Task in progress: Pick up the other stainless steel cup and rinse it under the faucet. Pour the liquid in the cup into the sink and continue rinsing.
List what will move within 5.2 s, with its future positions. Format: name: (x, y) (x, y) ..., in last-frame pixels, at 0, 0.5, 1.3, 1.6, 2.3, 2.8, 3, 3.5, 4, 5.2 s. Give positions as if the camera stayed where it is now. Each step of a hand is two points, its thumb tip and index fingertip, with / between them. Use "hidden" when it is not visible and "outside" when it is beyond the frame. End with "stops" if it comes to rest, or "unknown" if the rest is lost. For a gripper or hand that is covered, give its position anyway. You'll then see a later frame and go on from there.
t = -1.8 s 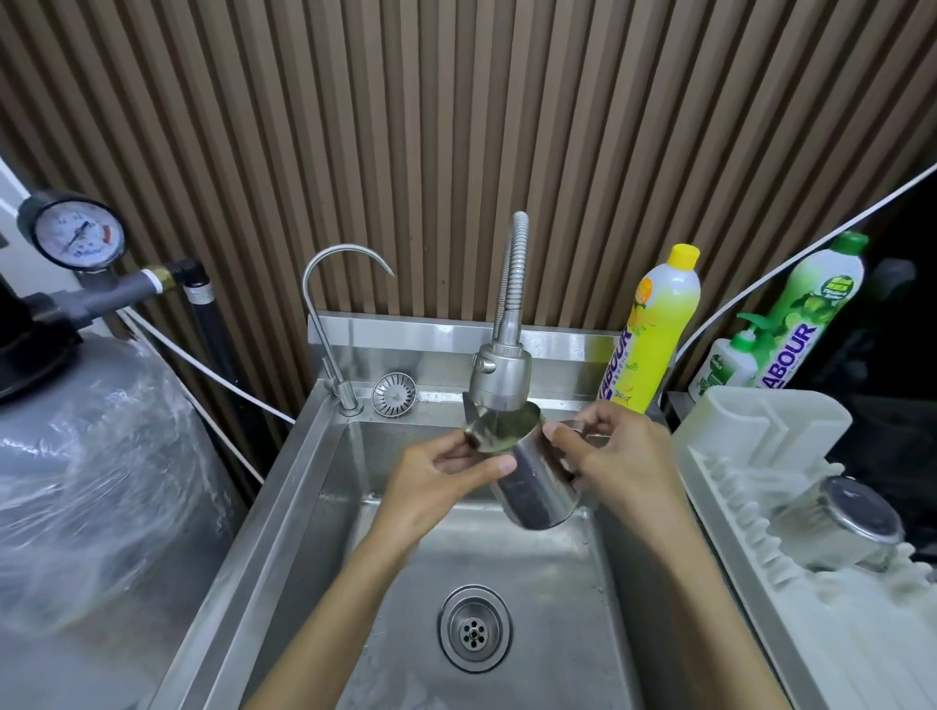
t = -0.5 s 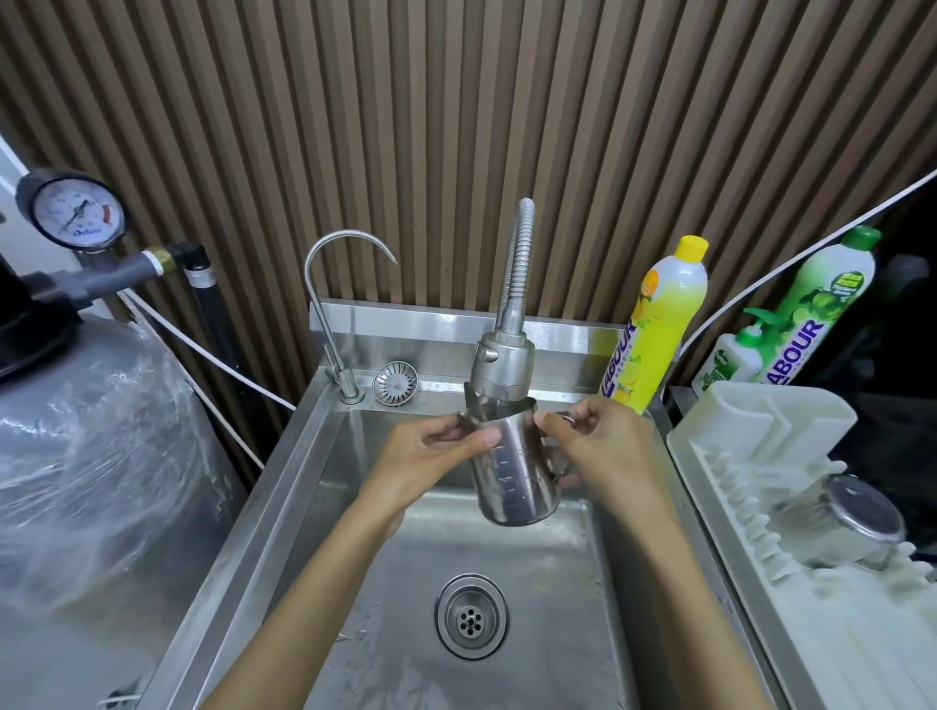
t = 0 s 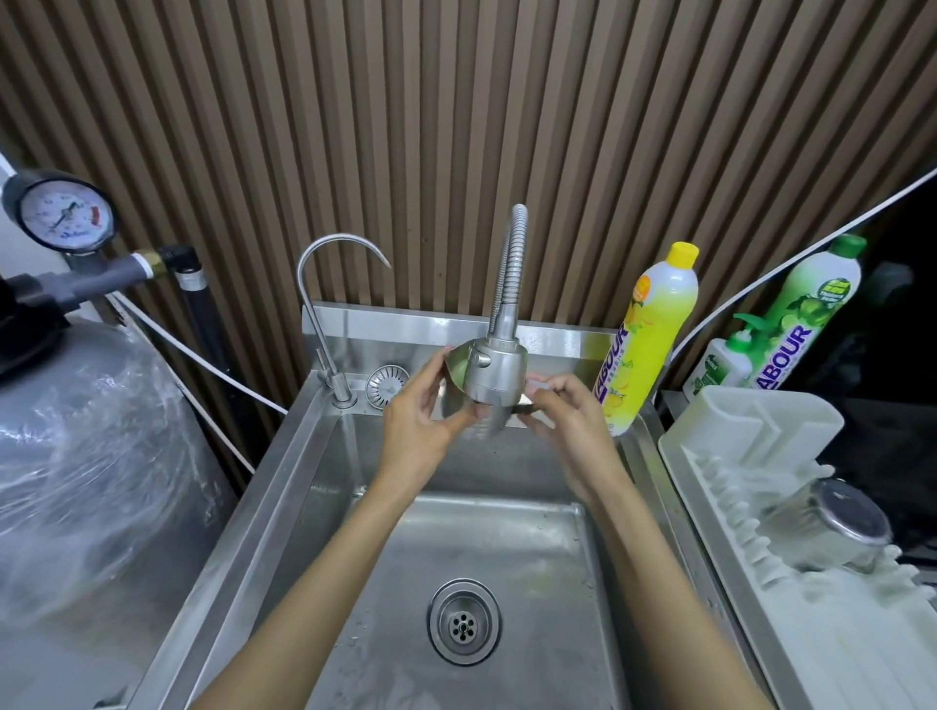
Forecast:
stainless steel cup with handle: (480, 392) (458, 445) (488, 407) (458, 422) (494, 417) (466, 465) (494, 456) (491, 433) (496, 433) (462, 458)
left hand: (493, 414)/(462, 346) (502, 429)/(458, 400) (503, 418)/(479, 349) (499, 423)/(460, 365) (518, 430)/(475, 364) (482, 462)/(454, 419) (484, 491)/(464, 456) (477, 484)/(452, 444) (468, 497)/(454, 461) (490, 480)/(460, 407)
right hand: (526, 389)/(542, 397) (504, 428)/(517, 440) (534, 405)/(551, 413) (505, 419)/(516, 430) (538, 405)/(553, 413) (505, 439)/(523, 449) (500, 437)/(503, 434) (489, 438)/(479, 426) (497, 454)/(480, 439) (508, 452)/(508, 464)

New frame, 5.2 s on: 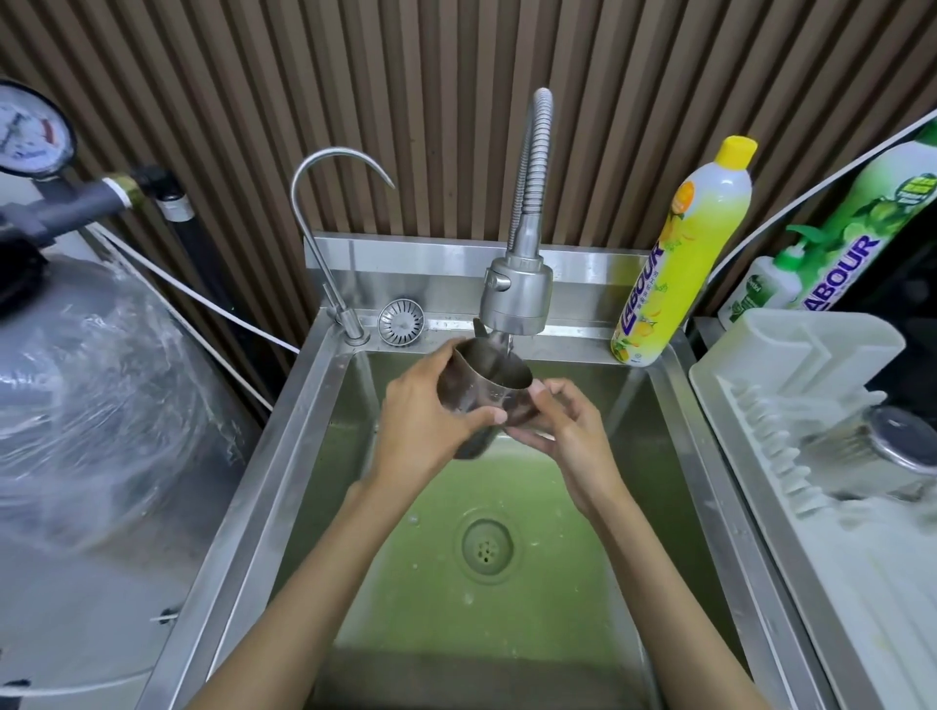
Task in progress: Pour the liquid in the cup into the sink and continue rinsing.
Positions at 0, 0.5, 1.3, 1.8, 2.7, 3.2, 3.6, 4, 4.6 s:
stainless steel cup with handle: (480, 394) (527, 356) (546, 387) (482, 381) (478, 375) (520, 352) (481, 366) (527, 407) (490, 372)
left hand: (511, 415)/(476, 339) (536, 395)/(507, 333) (544, 408)/(522, 369) (515, 389)/(464, 321) (514, 375)/(450, 305) (539, 391)/(491, 318) (511, 398)/(479, 309) (523, 412)/(509, 362) (522, 406)/(481, 317)
right hand: (530, 386)/(530, 398) (568, 345)/(586, 359) (569, 347)/(595, 361) (534, 367)/(537, 378) (538, 363)/(534, 377) (573, 344)/(588, 350) (538, 378)/(541, 385) (567, 364)/(588, 380) (546, 371)/(550, 381)

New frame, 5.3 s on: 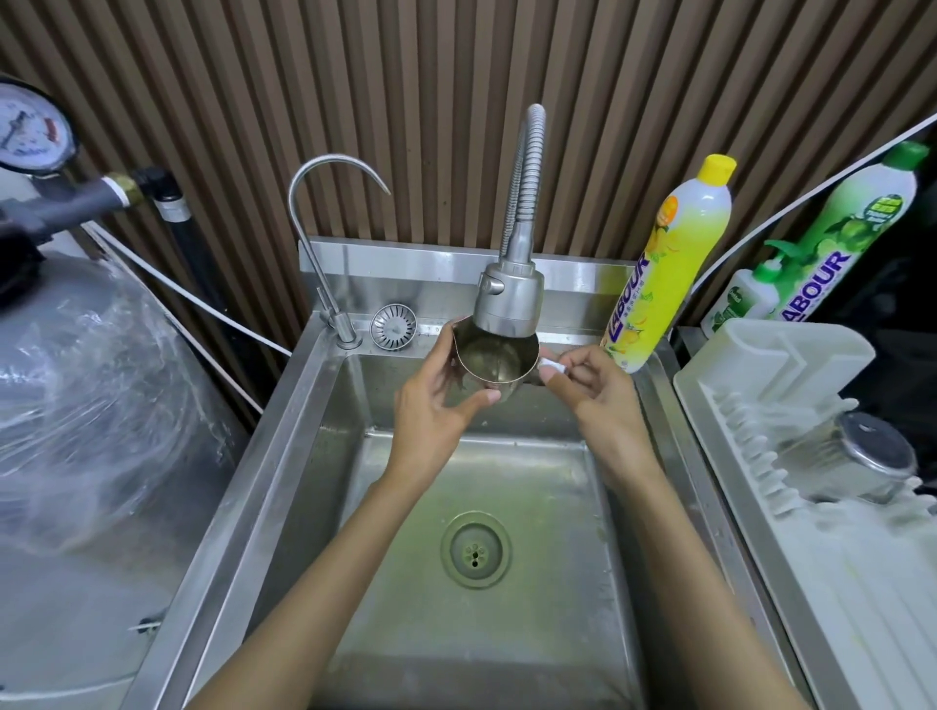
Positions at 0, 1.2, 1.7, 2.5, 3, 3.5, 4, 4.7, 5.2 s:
stainless steel cup with handle: (496, 360) (484, 376) (535, 390) (486, 410) (511, 358) (486, 361) (533, 392) (482, 395) (511, 355)
left hand: (502, 399)/(463, 316) (526, 397)/(468, 310) (533, 423)/(525, 381) (521, 399)/(473, 354) (526, 399)/(490, 333) (495, 388)/(466, 303) (534, 418)/(503, 376) (510, 391)/(446, 326) (530, 382)/(481, 314)
right hand: (538, 368)/(555, 376) (531, 380)/(528, 387) (555, 367)/(582, 380) (534, 385)/(529, 399) (555, 357)/(571, 365) (526, 378)/(521, 387) (562, 365)/(576, 379) (530, 375)/(524, 395) (558, 350)/(560, 356)

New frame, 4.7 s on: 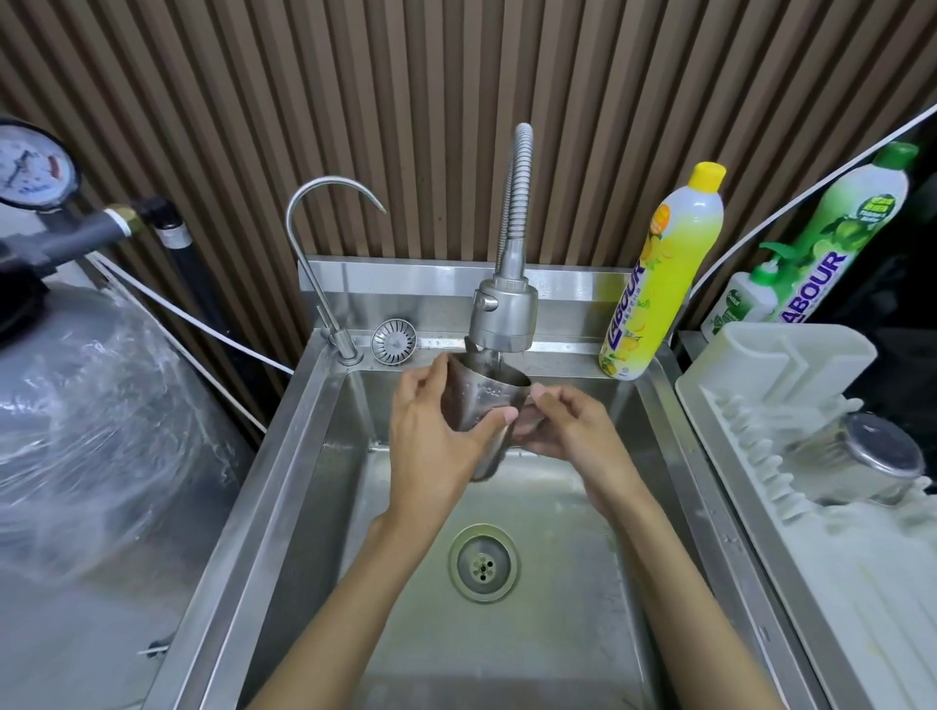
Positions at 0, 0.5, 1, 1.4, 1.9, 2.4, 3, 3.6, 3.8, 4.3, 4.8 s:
stainless steel cup with handle: (482, 410) (509, 368) (471, 393) (536, 402) (473, 386) (523, 437) (483, 370) (537, 421) (523, 370) (464, 419) (521, 372)
left hand: (509, 405)/(444, 342) (529, 395)/(477, 329) (507, 389)/(441, 325) (550, 431)/(520, 387) (518, 404)/(453, 335) (538, 435)/(505, 415) (508, 399)/(475, 315) (523, 439)/(520, 411) (539, 413)/(500, 351) (496, 402)/(440, 344) (522, 414)/(500, 359)
right hand: (529, 387)/(523, 408) (556, 362)/(558, 369) (524, 378)/(508, 395) (567, 367)/(575, 386) (516, 395)/(515, 405) (546, 388)/(564, 403) (522, 381)/(524, 389) (558, 373)/(569, 387) (568, 361)/(572, 366) (514, 400)/(504, 408) (562, 357)/(571, 365)

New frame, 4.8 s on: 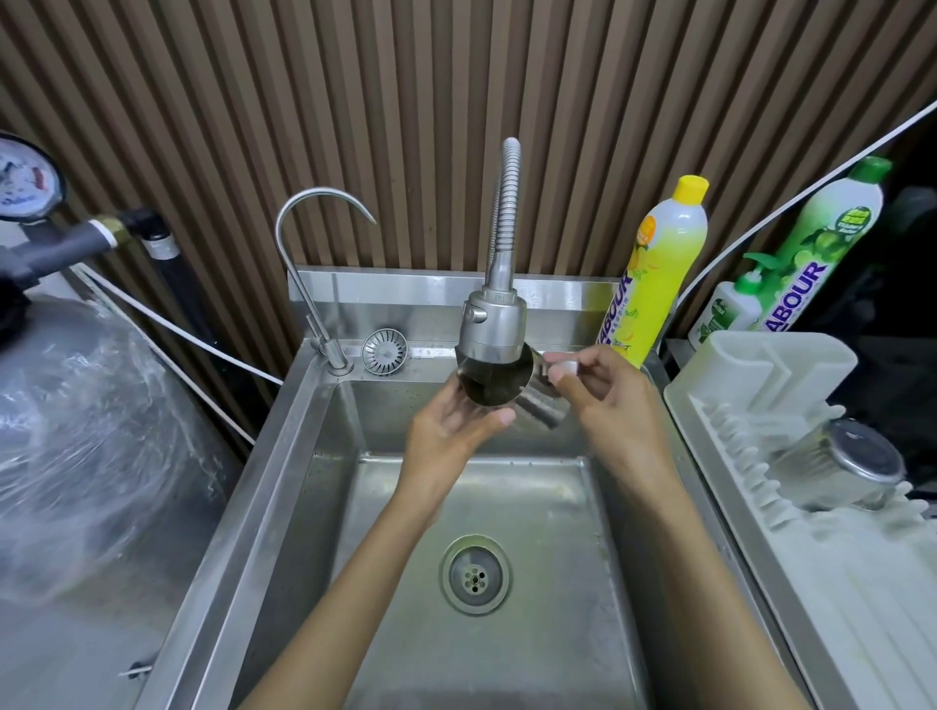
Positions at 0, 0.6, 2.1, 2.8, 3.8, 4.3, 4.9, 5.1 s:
stainless steel cup with handle: (511, 382) (458, 408) (505, 449) (477, 379) (484, 363) (482, 440) (490, 359) (475, 371)
left hand: (512, 424)/(490, 369) (491, 396)/(448, 337) (507, 431)/(498, 407) (506, 406)/(470, 324) (512, 390)/(467, 318) (499, 415)/(475, 387) (505, 388)/(465, 316) (502, 390)/(460, 312)
right hand: (552, 367)/(560, 375) (512, 392)/(507, 402) (539, 397)/(553, 412) (523, 394)/(535, 394) (540, 363)/(553, 367) (532, 397)/(540, 409) (546, 352)/(565, 356) (523, 375)/(533, 376)

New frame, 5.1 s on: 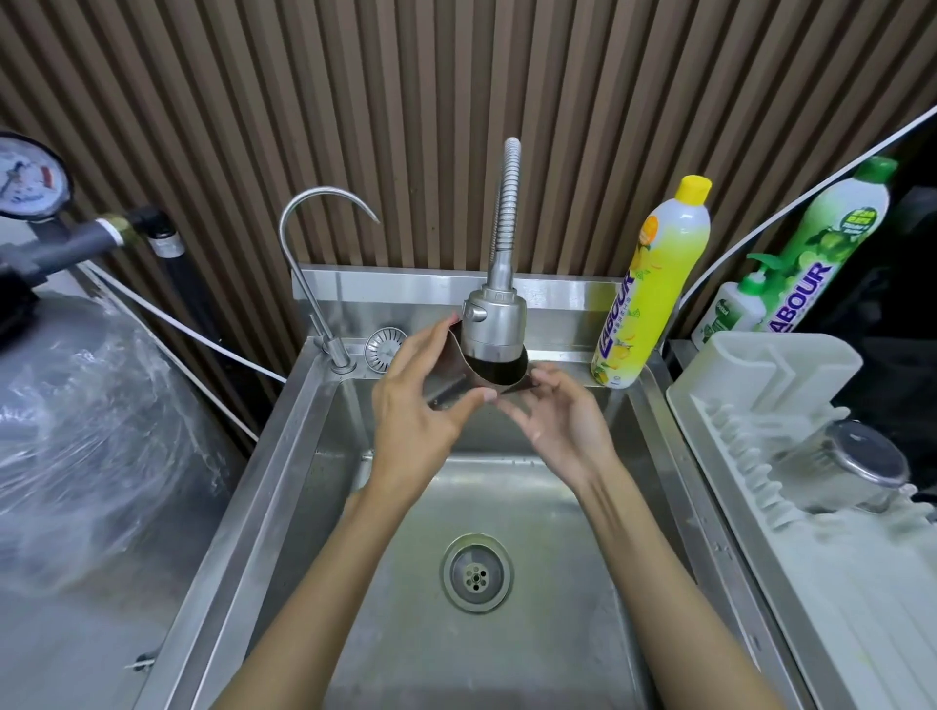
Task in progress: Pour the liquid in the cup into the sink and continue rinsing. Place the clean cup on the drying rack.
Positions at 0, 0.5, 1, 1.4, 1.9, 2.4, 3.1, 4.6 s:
stainless steel cup with handle: (474, 370) (503, 429) (494, 361) (464, 391) (485, 406) (474, 404) (457, 385) (909, 528)
left hand: (500, 389)/(460, 312) (490, 421)/(481, 386) (493, 400)/(459, 329) (469, 382)/(441, 336) (442, 402)/(467, 428) (478, 407)/(490, 413) (432, 410)/(447, 402) (818, 507)/(820, 492)
right hand: (522, 375)/(532, 376) (547, 386)/(559, 398) (546, 370)/(563, 376) (507, 384)/(526, 396) (485, 406)/(478, 390) (479, 438)/(469, 416) (434, 409)/(464, 362) (864, 501)/outside

